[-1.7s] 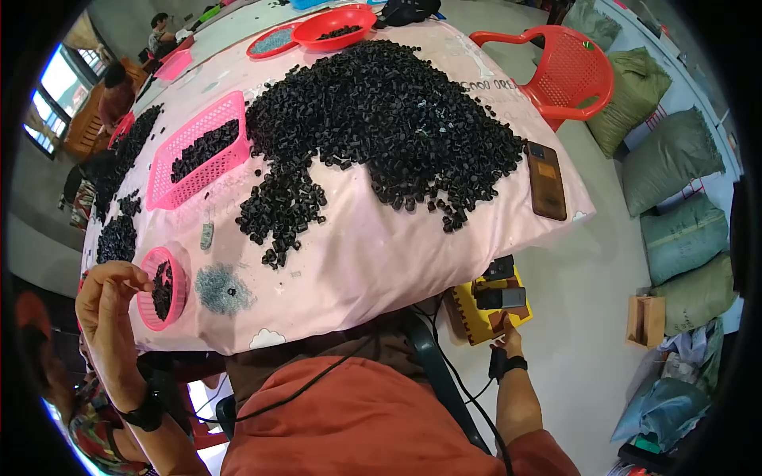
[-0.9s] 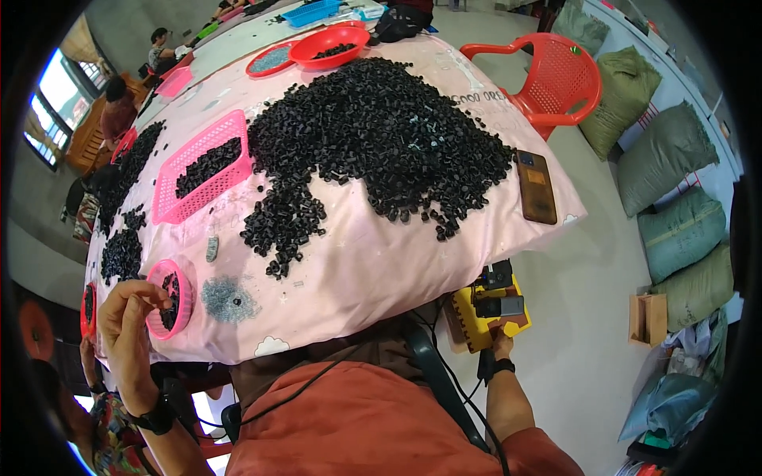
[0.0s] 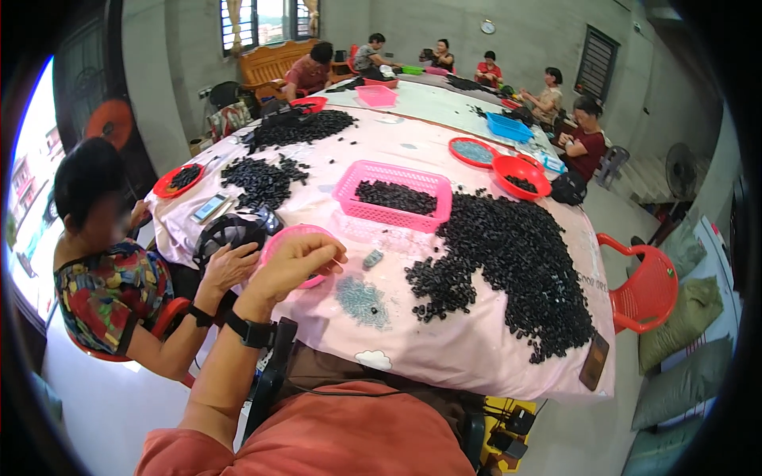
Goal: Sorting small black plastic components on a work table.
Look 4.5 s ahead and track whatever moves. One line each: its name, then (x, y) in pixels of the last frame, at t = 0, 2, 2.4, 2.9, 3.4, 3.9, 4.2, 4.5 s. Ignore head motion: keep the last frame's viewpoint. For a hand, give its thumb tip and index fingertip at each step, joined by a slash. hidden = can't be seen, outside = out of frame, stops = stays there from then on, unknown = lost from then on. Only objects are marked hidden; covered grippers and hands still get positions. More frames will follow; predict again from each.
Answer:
left hand: (332, 247)/(340, 253) (291, 390)/(288, 388) (297, 367)/(298, 368) (305, 359)/(310, 357) (332, 321)/(338, 325) (441, 307)/(446, 294) (408, 325)/(428, 310) (300, 355)/(365, 340)
right hand: (480, 464)/(487, 454) (485, 444)/(486, 439) (475, 454)/(476, 450) (481, 442)/(484, 438) (495, 438)/(490, 439) (575, 358)/(571, 358) (549, 353)/(573, 338) (529, 343)/(554, 324)

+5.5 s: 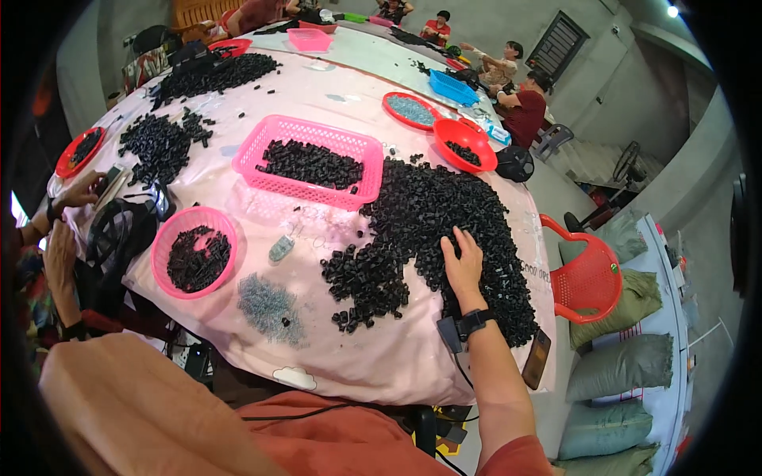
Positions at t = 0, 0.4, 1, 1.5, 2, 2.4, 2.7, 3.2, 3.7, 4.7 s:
small heap of black plastic components: (364, 283) (372, 281) (363, 278) (372, 285) (379, 294) (392, 297) (389, 292) (385, 295) (389, 298) (382, 292)
left hand: outside (248, 363)/(261, 336) (259, 337)/(270, 326) (264, 335)/(273, 332) (299, 301)/(306, 294) (339, 296)/(339, 290) (353, 315)/(352, 311) (353, 326)/(356, 328) (362, 288)/(368, 283) (335, 195)/(342, 179)
right hand: (443, 242)/(456, 228) (410, 272)/(425, 248) (389, 221)/(398, 203) (377, 262)/(383, 246) (429, 268)/(436, 253) (456, 289)/(460, 278) (436, 283)/(448, 273) (461, 293)/(463, 281) (410, 307)/(434, 279) (435, 250)/(424, 247)

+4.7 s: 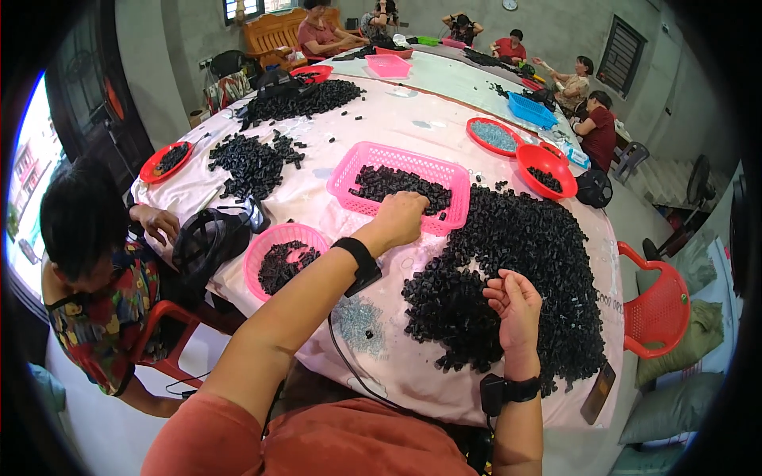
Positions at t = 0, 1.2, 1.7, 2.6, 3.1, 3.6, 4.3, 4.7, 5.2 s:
pink rectangular basket: (399, 187) (395, 210) stops
small grey packet: (372, 267) (372, 267) (372, 267) (372, 267) (372, 267) (375, 270) (380, 274) (350, 268) (315, 264)
small black plastic component: hidden hidden hidden (457, 305) (464, 304) (471, 303) (480, 301) stops
left hand: (419, 220)/(425, 205) (402, 262)/(415, 251) (414, 313)/(417, 305) (450, 308)/(457, 293) (469, 318)/(474, 297) (375, 272)/(381, 262) (371, 259)/(372, 256) (337, 258)/(345, 251) (307, 248)/(309, 242)
right hand: (511, 276)/(501, 273) (521, 285)/(506, 275) (497, 296)/(487, 282) (470, 310)/(465, 297) (471, 307)/(467, 304) (476, 298)/(471, 299) (475, 300)/(475, 294) (480, 294)/(480, 290) (483, 292)/(481, 290)

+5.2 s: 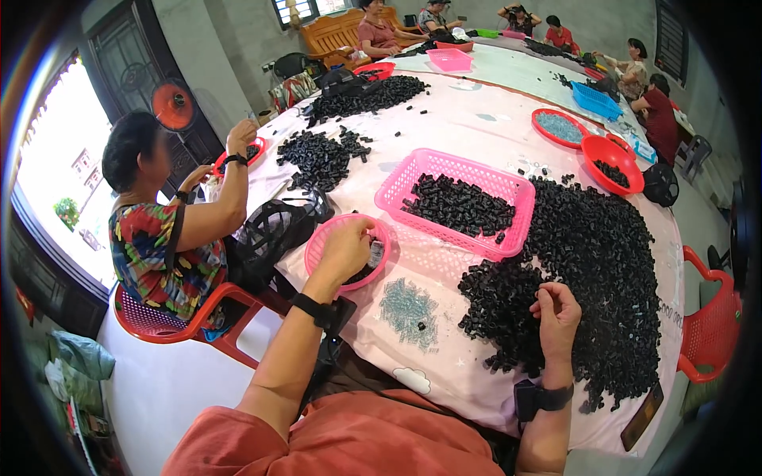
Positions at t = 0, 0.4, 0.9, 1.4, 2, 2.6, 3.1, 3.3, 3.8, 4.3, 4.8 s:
small black plastic component: (539, 294) (536, 296) (527, 292) (512, 300) (527, 294) (506, 312) (517, 302) stops
left hand: (369, 238)/(372, 231) (388, 266)/(385, 254) (445, 298)/(452, 290) (505, 301)/(510, 295) (426, 289)/(430, 279) (420, 308)/(432, 286) (432, 304)/(445, 291) (445, 297)/(453, 289) (452, 299)/(451, 294) (457, 295)/(462, 290) (477, 293)/(472, 296)
right hand: (541, 290)/(539, 288) (538, 293)/(539, 287) (529, 298)/(531, 284) (509, 308)/(516, 288) (523, 298)/(527, 288) (507, 316)/(504, 305) (515, 304)/(511, 294) (514, 303)/(509, 295) stops

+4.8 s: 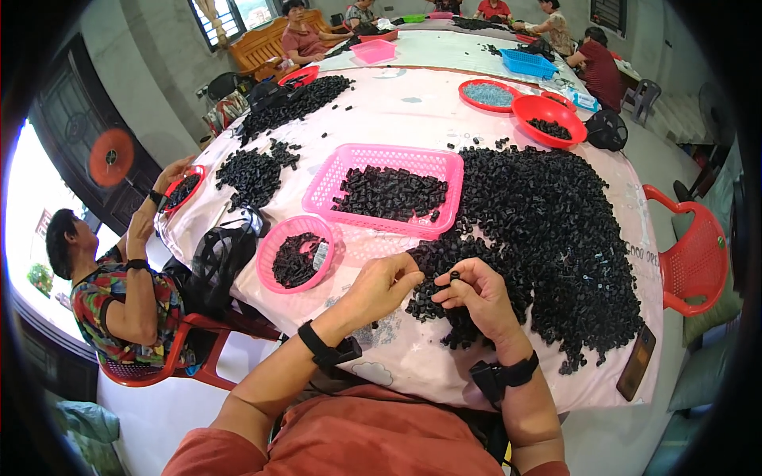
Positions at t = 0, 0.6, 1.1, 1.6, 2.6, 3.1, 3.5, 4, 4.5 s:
left hand: (417, 277)/(413, 281) (435, 270)/(437, 270) (447, 275)/(446, 275) (447, 276)/(441, 276) (445, 280)/(436, 281) (441, 277)/(430, 280) (444, 282)/(431, 282) (444, 268)/(432, 281) (408, 294)/(411, 293)
right hand: (452, 280)/(449, 273) (449, 286)/(443, 276) (452, 283)/(444, 279) (453, 280)/(447, 280) (451, 283)/(443, 282) (447, 287)/(442, 283) (447, 287)/(441, 284) (448, 283)/(441, 280) (468, 267)/(461, 265)

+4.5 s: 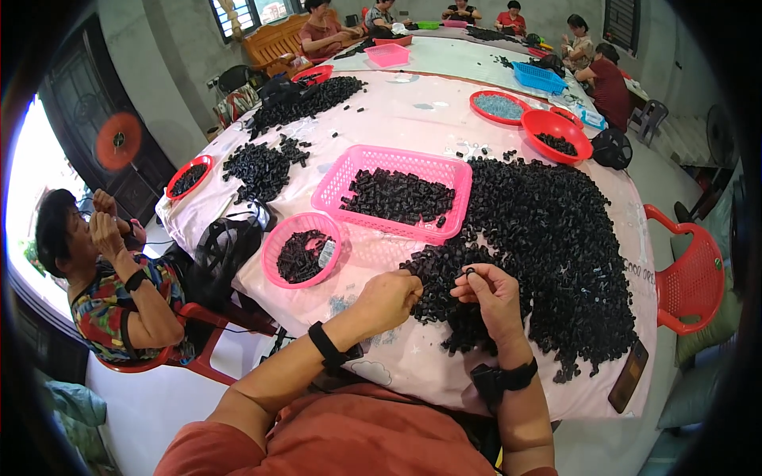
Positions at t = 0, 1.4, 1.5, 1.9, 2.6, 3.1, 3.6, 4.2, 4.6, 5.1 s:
small black plastic component: (468, 273) (456, 282) (454, 283) (447, 288) (445, 290) (455, 292) (449, 288) stops
left hand: (411, 296)/(414, 296) (422, 309)/(425, 302) (424, 300)/(425, 293) (440, 290)/(444, 282) (439, 288)/(445, 282) (459, 305)/(467, 271) (451, 298)/(456, 269) stops
right hand: (471, 273)/(464, 271) (458, 284)/(453, 279) (456, 285)/(451, 280) (448, 293)/(440, 289) (447, 292)/(439, 292) (458, 283)/(450, 289) (453, 285)/(443, 290) stops

